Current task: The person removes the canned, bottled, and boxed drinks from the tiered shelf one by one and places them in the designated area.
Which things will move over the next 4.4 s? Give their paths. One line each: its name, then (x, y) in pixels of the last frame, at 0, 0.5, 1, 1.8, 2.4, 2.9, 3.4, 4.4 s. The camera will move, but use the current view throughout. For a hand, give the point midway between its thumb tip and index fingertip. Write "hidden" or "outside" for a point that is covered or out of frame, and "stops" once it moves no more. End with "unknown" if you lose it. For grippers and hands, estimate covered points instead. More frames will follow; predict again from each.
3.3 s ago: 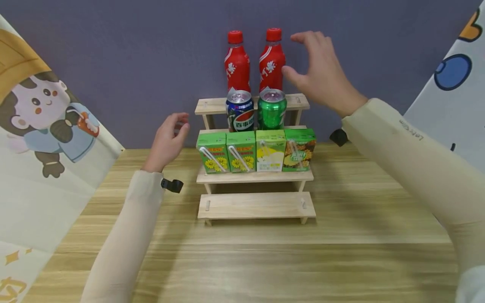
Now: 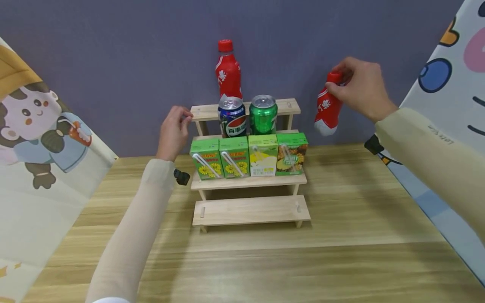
red plastic drink bottle: (329, 106) (325, 124) (315, 140) (308, 141) stops
right hand: (335, 77) (330, 102) (320, 123) (310, 128) (309, 128) (311, 116) (310, 99) (263, 67)

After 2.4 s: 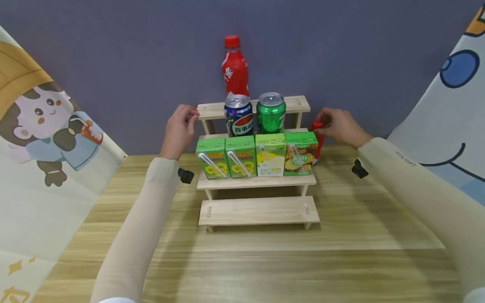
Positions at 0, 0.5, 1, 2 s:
right hand: (320, 126) (322, 114) (321, 96) (270, 63)

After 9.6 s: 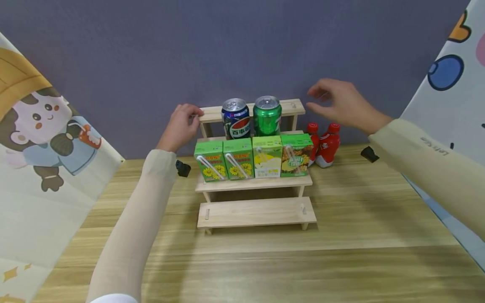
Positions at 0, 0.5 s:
right hand: (311, 101) (278, 108)

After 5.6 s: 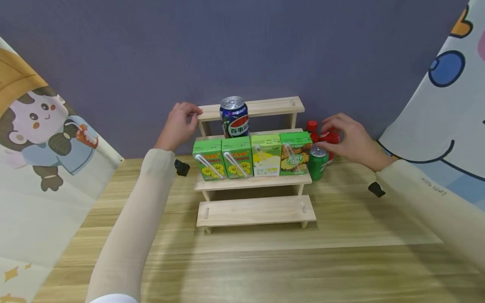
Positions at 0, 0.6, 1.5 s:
right hand: (325, 140) (294, 108) (238, 111)

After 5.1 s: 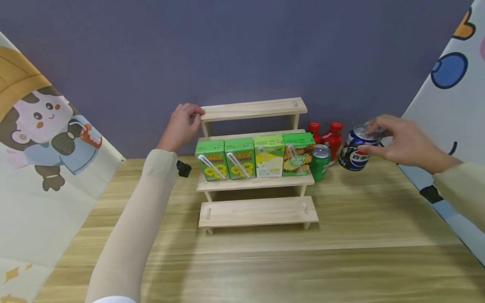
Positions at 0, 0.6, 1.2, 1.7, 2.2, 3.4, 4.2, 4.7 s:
blue Pepsi can: (358, 148) (344, 161) (339, 161) stops
green and orange drink carton: (298, 155) (298, 155) (298, 155) (298, 155) (298, 155) (340, 157) (328, 185) (324, 182)
right hand: (367, 144) (350, 160) (347, 159) (336, 142) (311, 147) (350, 151) (336, 183) (331, 179)

